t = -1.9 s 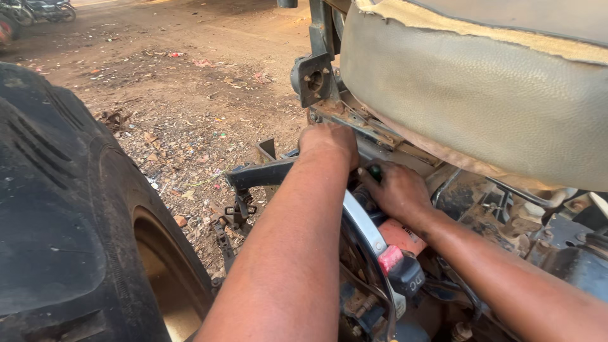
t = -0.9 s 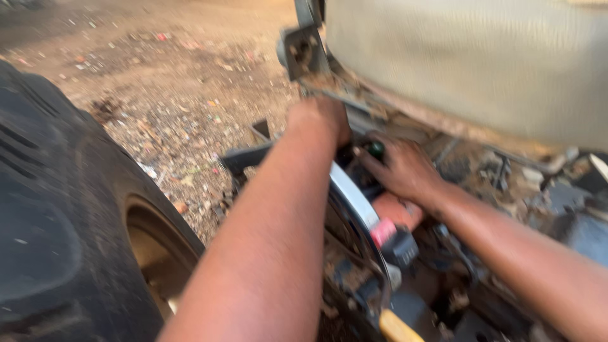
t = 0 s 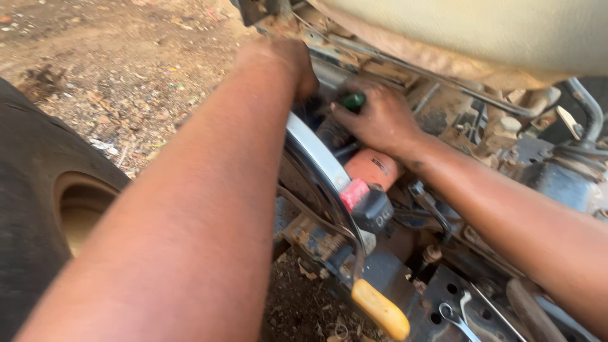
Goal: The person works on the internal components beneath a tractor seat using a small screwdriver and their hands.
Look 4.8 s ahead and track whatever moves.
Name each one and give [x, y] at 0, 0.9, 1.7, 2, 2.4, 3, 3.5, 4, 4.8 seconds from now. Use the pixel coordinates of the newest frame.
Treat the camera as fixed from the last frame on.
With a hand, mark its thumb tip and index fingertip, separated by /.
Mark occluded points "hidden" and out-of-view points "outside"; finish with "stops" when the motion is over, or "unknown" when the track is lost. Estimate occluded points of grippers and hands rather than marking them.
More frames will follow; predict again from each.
green-handled screwdriver: [352, 101] [365, 96] [359, 94] [349, 102] [361, 98] [361, 100] [349, 102] [349, 107] [338, 116]
right hand: [332, 110]/[337, 101] [345, 109]/[352, 102] [340, 106]/[356, 109] [332, 113]/[346, 114] [339, 110]/[351, 113] [338, 113]/[345, 111] [331, 113]/[342, 114] [332, 119]/[339, 106] [326, 129]/[332, 116]

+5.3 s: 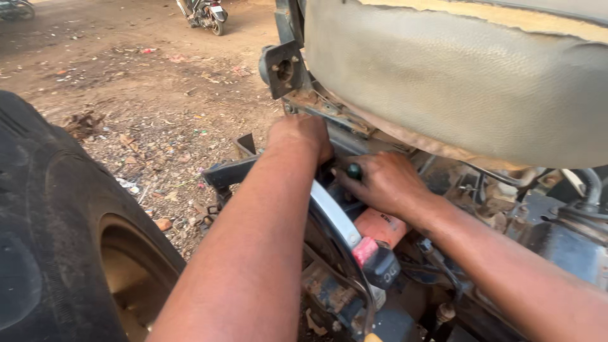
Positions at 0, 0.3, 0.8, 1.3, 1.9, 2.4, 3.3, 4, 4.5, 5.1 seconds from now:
green-handled screwdriver: [353, 171] [359, 169] [350, 174] [339, 180] [352, 169] [365, 168] [386, 153] [378, 158] [377, 159] [384, 159]
right hand: [338, 179]/[350, 168] [342, 178]/[348, 168] [337, 185]/[351, 182] [330, 187]/[335, 177] [339, 178]/[350, 180] [347, 173]/[359, 178] [361, 150]/[365, 153] [356, 157]/[364, 167] [353, 160]/[360, 160] [361, 158]/[362, 162]

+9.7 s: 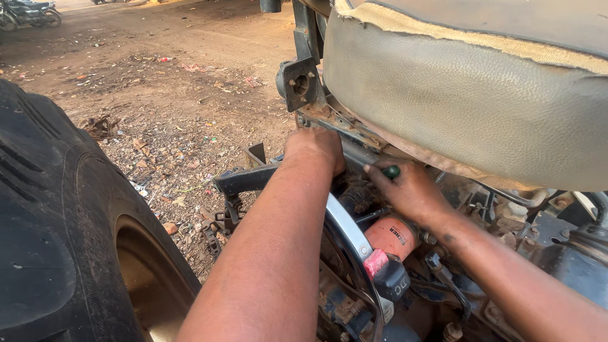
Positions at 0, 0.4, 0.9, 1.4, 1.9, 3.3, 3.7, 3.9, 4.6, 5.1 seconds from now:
green-handled screwdriver: [390, 172] [394, 166] [395, 168] [390, 168] [389, 173] [379, 177] [380, 177] [388, 172] [377, 178] [388, 167]
right hand: [367, 170]/[370, 170] [370, 165]/[373, 166] [373, 165]/[376, 166] [372, 172]/[374, 166] [370, 173]/[376, 175] [366, 189]/[368, 177] [369, 183]/[369, 174] [372, 177]/[373, 167] [360, 184]/[365, 177] [369, 171]/[384, 174]

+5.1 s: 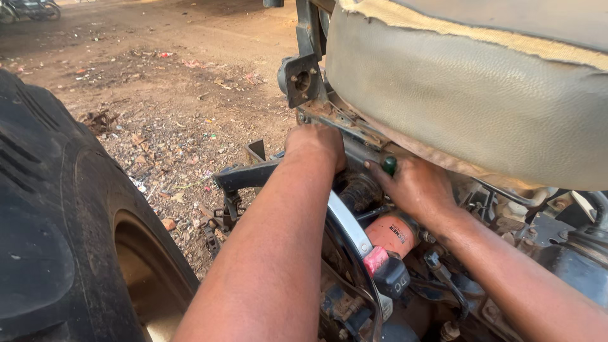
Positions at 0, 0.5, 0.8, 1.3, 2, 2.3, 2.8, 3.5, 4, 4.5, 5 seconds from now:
green-handled screwdriver: [389, 165] [385, 168] [391, 170] [383, 174] [388, 173] [395, 170] [391, 168] [396, 167] [374, 183] [373, 179] [387, 178]
right hand: [369, 169]/[385, 173] [368, 170]/[385, 179] [372, 171]/[383, 183] [367, 176]/[390, 189] [370, 179]/[383, 193] [370, 168]/[375, 174] [370, 165]/[376, 169] [370, 166]/[375, 158] [360, 189]/[366, 175] [363, 181]/[360, 165] [367, 171]/[366, 161]

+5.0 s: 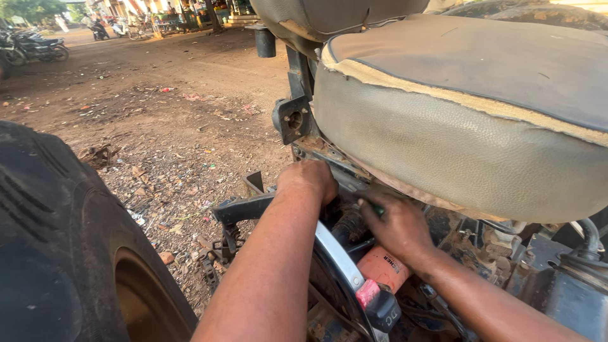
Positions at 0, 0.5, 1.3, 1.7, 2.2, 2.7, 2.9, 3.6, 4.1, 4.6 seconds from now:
green-handled screwdriver: [376, 209] [421, 217] [414, 219] [405, 220] [400, 208] [391, 210] [391, 204] [407, 217] stops
left hand: [324, 184]/[319, 179] [324, 187]/[319, 182] [354, 194]/[336, 186] [354, 193]/[341, 181] [360, 190]/[340, 184] [364, 189]/[348, 176] [360, 201]/[350, 189] [359, 220]/[357, 211] [363, 210]/[366, 201] [360, 206]/[364, 196]
right hand: [357, 203]/[355, 193] [407, 213]/[412, 200] [398, 213]/[394, 200] [394, 231]/[389, 219] [392, 212]/[398, 194] [381, 211]/[384, 189] [382, 208]/[389, 184] [395, 220]/[392, 200] [392, 216]/[392, 199] [394, 214]/[394, 199]

